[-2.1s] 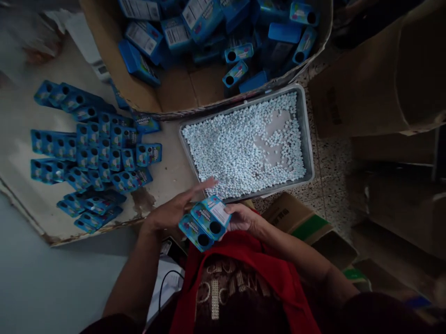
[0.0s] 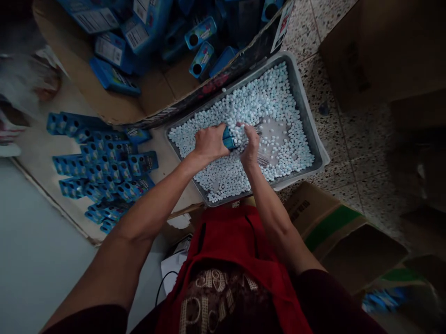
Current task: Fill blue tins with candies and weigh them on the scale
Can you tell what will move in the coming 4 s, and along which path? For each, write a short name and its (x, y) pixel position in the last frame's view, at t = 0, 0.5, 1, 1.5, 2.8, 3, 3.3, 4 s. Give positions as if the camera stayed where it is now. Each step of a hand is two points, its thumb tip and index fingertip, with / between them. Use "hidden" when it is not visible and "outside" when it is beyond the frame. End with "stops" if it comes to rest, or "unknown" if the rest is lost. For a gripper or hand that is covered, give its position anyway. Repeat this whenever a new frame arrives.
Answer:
pair of blue candy tins: (231, 138) (214, 152) (214, 152) (189, 144) (214, 154) (210, 154) (202, 152) (194, 166)
left hand: (225, 148)/(223, 134) (224, 161)/(215, 144) (221, 157)/(210, 141) (197, 156)/(185, 142) (221, 161)/(209, 142) (221, 161)/(208, 143) (219, 159)/(202, 143) (208, 175)/(192, 157)
right hand: (248, 128)/(237, 123) (255, 129)/(233, 124) (224, 137)/(212, 143) (259, 104)/(262, 98) (245, 113)/(224, 127) (225, 125)/(215, 138) (224, 153)/(206, 153) (215, 129)/(221, 123)

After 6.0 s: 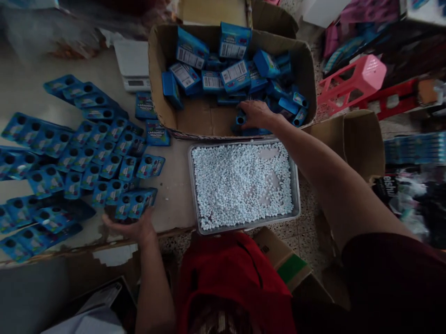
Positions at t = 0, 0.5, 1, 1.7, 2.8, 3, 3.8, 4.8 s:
pair of blue candy tins: (242, 119) (237, 166) (225, 209) (200, 186) (230, 175) (241, 174) (225, 183) (225, 175)
left hand: (153, 204)/(109, 211) (243, 180)/(249, 160) (222, 211)/(229, 196) (213, 194)/(198, 183) (237, 177)/(231, 168) (248, 177)/(240, 165) (229, 190)/(227, 170) (231, 183)/(225, 165)
right hand: (240, 128)/(237, 106) (241, 161)/(246, 155) (226, 192)/(228, 197) (241, 160)/(238, 157) (256, 171)/(246, 164) unknown

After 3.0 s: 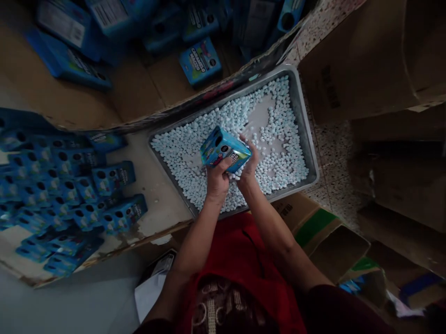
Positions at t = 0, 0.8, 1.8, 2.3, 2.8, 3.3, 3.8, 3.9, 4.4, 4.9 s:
pair of blue candy tins: (224, 151) (205, 171) (204, 159) (174, 155) (209, 161) (198, 169) (202, 171) (206, 174) (203, 166) (185, 157)
left hand: (227, 155)/(220, 139) (214, 176)/(200, 154) (214, 166)/(197, 147) (186, 174)/(175, 143) (220, 177)/(215, 150) (207, 179)/(196, 155) (217, 181)/(199, 158) (217, 181)/(200, 159) (214, 172)/(198, 154) (204, 163)/(178, 152)

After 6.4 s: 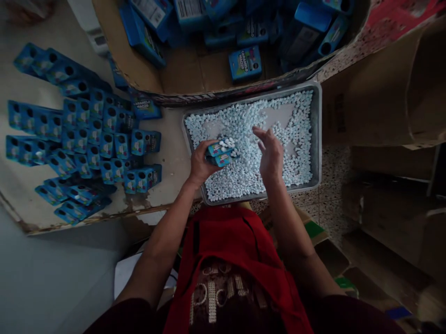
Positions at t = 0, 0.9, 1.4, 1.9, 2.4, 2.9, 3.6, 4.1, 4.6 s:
pair of blue candy tins: (220, 153) (167, 162) (156, 148) stops
blue candy tin: (245, 64) (245, 64) (246, 64) (246, 40) (264, 125) (224, 163) (210, 184) (223, 174) (253, 157)
blue candy tin: hidden outside outside outside (202, 132) (218, 149) (204, 174) (216, 164) (253, 143)
left hand: (226, 162)/(215, 143) (188, 164)/(174, 155) (186, 155)/(148, 157) outside (193, 137)/(207, 129) (211, 162)/(212, 159) (212, 187)/(201, 176) (227, 173)/(217, 159) (259, 161)/(252, 146)
right hand: (270, 130)/(251, 134) (283, 106)/(289, 101) (233, 68)/(254, 51) (238, 62)/(250, 44) (259, 133)/(266, 117) (224, 177)/(237, 153) (214, 134)/(209, 134) (261, 154)/(258, 140) (268, 141)/(254, 132)

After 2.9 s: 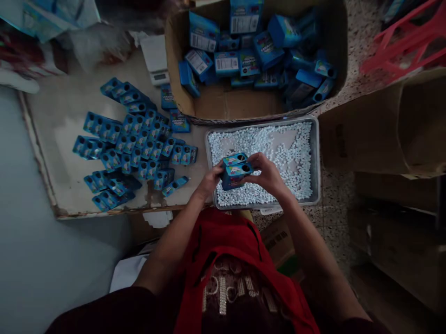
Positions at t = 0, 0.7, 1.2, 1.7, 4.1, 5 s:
blue candy tin: (239, 172) (223, 190) (234, 183) (261, 171) (258, 179) (240, 171)
blue candy tin: (236, 161) (218, 181) (230, 173) (262, 159) (260, 166) (239, 162)
left hand: (229, 170)/(229, 168) (225, 192)/(216, 182) (238, 181)/(230, 170) (267, 173)/(261, 161) (256, 187)/(261, 161) (243, 177)/(236, 158)
right hand: (239, 182)/(250, 165) (230, 149)/(226, 149) (268, 169)/(266, 158) (274, 159)/(263, 151) unknown

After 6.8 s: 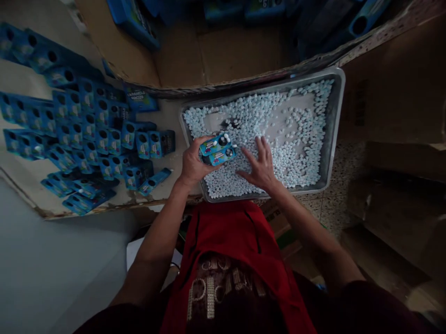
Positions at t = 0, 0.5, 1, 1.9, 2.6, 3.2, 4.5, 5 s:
pair of blue candy tins: (153, 144) (153, 144) (153, 144) (153, 144) (153, 144) (153, 144) (145, 135) (126, 121)
blue candy tin: (222, 156) (216, 158) (218, 158) (209, 167) (225, 160) (213, 173) (184, 145) (166, 139)
blue candy tin: (215, 145) (210, 148) (214, 148) (201, 156) (220, 151) (201, 166) (173, 143) (155, 135)
left hand: (226, 163)/(210, 139) (213, 166)/(205, 147) (221, 161)/(207, 140) (211, 175)/(197, 151) (229, 170)/(214, 149) (221, 182)/(201, 162) unknown

